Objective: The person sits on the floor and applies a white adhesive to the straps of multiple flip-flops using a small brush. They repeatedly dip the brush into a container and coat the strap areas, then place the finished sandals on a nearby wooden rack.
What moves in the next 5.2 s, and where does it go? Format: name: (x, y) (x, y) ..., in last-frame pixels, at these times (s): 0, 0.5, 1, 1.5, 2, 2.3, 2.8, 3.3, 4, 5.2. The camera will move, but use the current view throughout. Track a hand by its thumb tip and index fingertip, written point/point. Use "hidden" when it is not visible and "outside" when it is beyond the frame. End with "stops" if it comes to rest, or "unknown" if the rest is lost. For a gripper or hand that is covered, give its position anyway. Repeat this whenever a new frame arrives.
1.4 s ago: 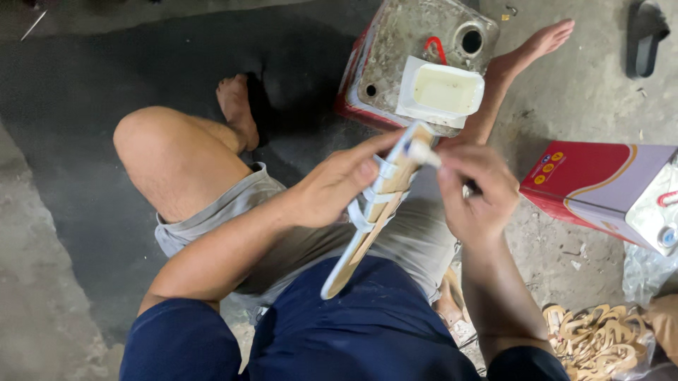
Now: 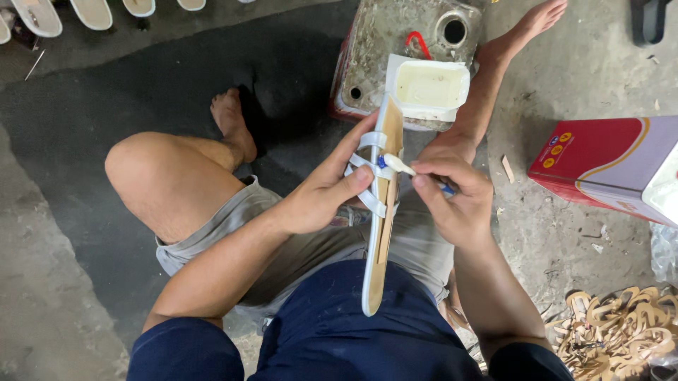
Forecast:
white and blue toothbrush: (417, 176) (415, 186) (422, 180) (418, 203) (420, 207) (418, 208) (415, 192) (474, 98) (441, 176) (433, 193)
white strappy sandal with tan underside: (381, 203) (378, 203) (384, 215) (383, 201) (384, 197) (382, 195) (374, 188) (367, 161) (384, 177) (391, 187)
left hand: (370, 170)/(378, 113) (365, 167)/(372, 112) (369, 178)/(373, 128) (374, 227)/(378, 122) (377, 237)/(377, 130) (375, 243)/(372, 132) (357, 213)/(360, 115) (340, 132)/(356, 99) (369, 177)/(358, 103) (380, 190)/(368, 115)
right hand: (418, 179)/(419, 168) (419, 184)/(421, 179) (425, 181)/(428, 175) (418, 202)/(424, 197) (422, 206)/(425, 199) (421, 207)/(424, 202) (417, 193)/(423, 189) (463, 98)/(462, 90) (438, 177)/(440, 165) (436, 192)/(438, 187)

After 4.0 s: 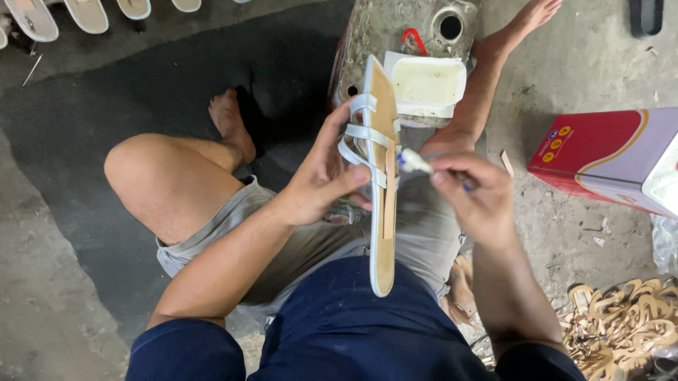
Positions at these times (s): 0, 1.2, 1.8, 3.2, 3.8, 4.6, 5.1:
white and blue toothbrush: (436, 173) (429, 190) (421, 199) (385, 169) (371, 195) (373, 192) (370, 184)
white strappy sandal with tan underside: (380, 175) (387, 184) (378, 164) (358, 111) (344, 108) (353, 102) (367, 113)
left hand: (365, 174)/(353, 102) (377, 187)/(364, 114) (369, 174)/(344, 98) (331, 108)/(345, 72) (317, 101)/(319, 65) (331, 96)/(332, 69) (342, 93)/(353, 66)
right hand: (434, 174)/(435, 162) (432, 189)/(434, 184) (422, 201)/(425, 194) (388, 171)/(388, 160) (373, 198)/(373, 191) (373, 192)/(372, 186) (371, 182)/(370, 177)

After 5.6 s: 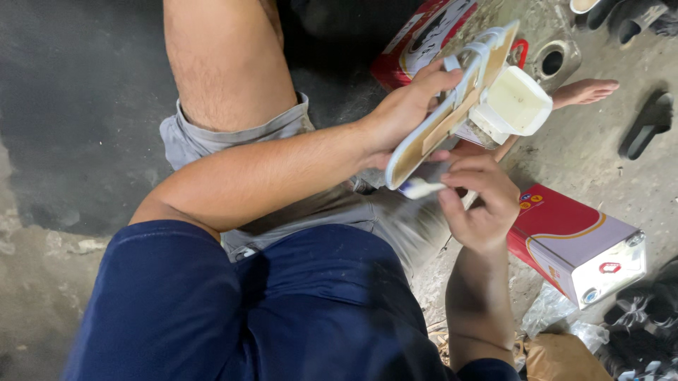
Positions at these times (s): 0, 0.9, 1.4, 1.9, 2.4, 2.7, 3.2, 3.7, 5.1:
white and blue toothbrush: (445, 186) (606, 226) (514, 138) (528, 183) (519, 181) (533, 191) (524, 180) (519, 183) (481, 192)
white strappy sandal with tan underside: (452, 106) (527, 137) (473, 96) (476, 148) (486, 163) (491, 164) (489, 162) (501, 155) (499, 145)
left hand: (449, 77)/(453, 60) (467, 164)/(497, 94) (445, 82)/(464, 100) (441, 184)/(479, 127) (439, 188)/(510, 152) (440, 190)/(512, 151) (439, 195)/(501, 148) (450, 196)/(513, 129) (472, 147)/(500, 114)
right hand: (438, 188)/(445, 174) (550, 199)/(562, 189) (506, 142)/(508, 132) (522, 192)/(534, 179) (512, 183)/(527, 175) (526, 188)/(543, 184) (518, 181)/(532, 177) (513, 184)/(529, 180) (480, 193)/(489, 188)

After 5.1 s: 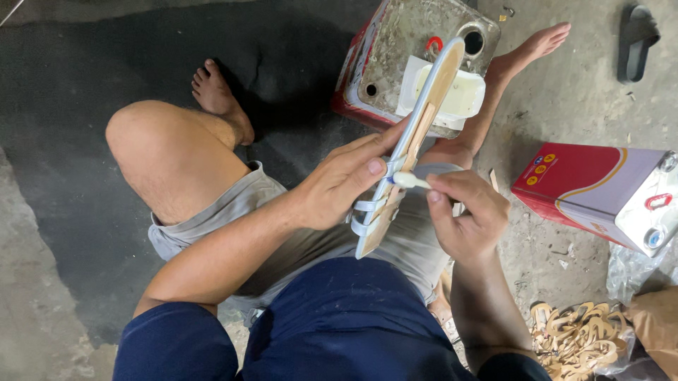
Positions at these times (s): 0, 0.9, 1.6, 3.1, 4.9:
white and blue toothbrush: (432, 186) (430, 193) (499, 110) (433, 186) hidden
white strappy sandal with tan underside: (409, 148) (410, 144) (382, 93) (408, 118) hidden
left hand: (380, 164)/(403, 118) (386, 160)/(405, 111) (361, 118)/(369, 115) (383, 170)/(391, 154) (365, 85)/(388, 100)
right hand: (434, 187)/(436, 181) (431, 196)/(433, 190) (494, 113)/(494, 104) (430, 186)/(435, 182) outside

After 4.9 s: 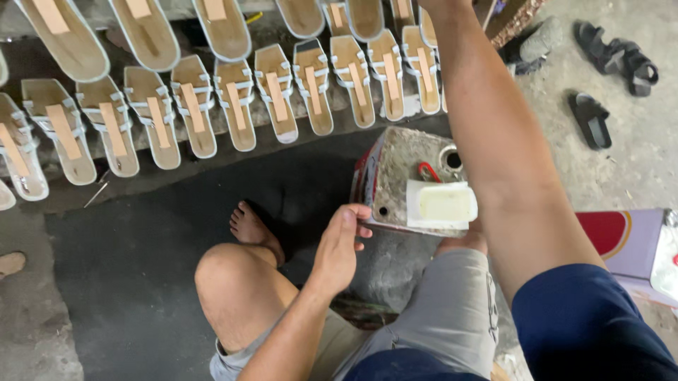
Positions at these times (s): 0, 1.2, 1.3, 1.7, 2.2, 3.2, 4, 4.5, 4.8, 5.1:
white and blue toothbrush: hidden (665, 110) (497, 201) (436, 232) (439, 207) (408, 258) (412, 276) (414, 274) (408, 270) (412, 277)
white strappy sandal with tan underside: hidden (603, 55) (382, 174) (338, 229) (347, 229) (370, 238) (381, 257) (383, 265) stops
left hand: (347, 211)/(368, 215) (369, 227)/(359, 190) (362, 257)/(335, 185) (313, 218)/(306, 182) (363, 259)/(329, 204) (380, 283)/(371, 259) (386, 297)/(371, 262) (385, 305)/(364, 251) (386, 307)/(365, 242) (386, 308)/(366, 232)
right hand: (416, 14)/(435, 1) (657, 92)/(634, 107) (469, 208)/(478, 203) (435, 238)/(444, 229) (438, 212)/(437, 205) (411, 262)/(415, 255) (410, 277)/(414, 269) (415, 276)/(417, 267) (408, 274)/(410, 265) (410, 279)/(414, 272)

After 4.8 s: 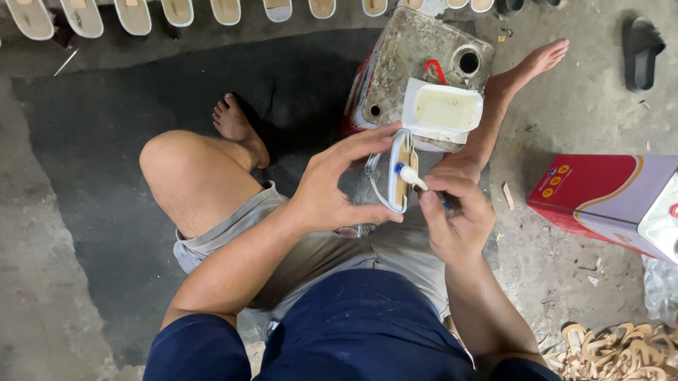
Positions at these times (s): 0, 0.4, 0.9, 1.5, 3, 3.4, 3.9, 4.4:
white and blue toothbrush: (427, 187) (430, 195) (435, 190) (429, 181) (427, 187) (453, 171) (490, 126) (427, 188)
white strappy sandal with tan underside: (400, 171) (402, 172) (404, 206) (381, 211) (376, 214) (367, 180) (376, 183) (394, 209)
left hand: (394, 220)/(388, 142) (394, 220)/(391, 132) (386, 224)/(398, 139) (371, 174)/(398, 131) (368, 165)/(394, 132) (323, 111)/(378, 121) (352, 131)/(374, 111) (384, 178)/(390, 126)
right hand: (426, 191)/(431, 183) (428, 197)/(435, 190) (432, 191)/(439, 184) (426, 182)/(435, 175) (428, 186)/(430, 179) (452, 174)/(455, 164) (477, 123)/(477, 118) (428, 190)/(431, 179)

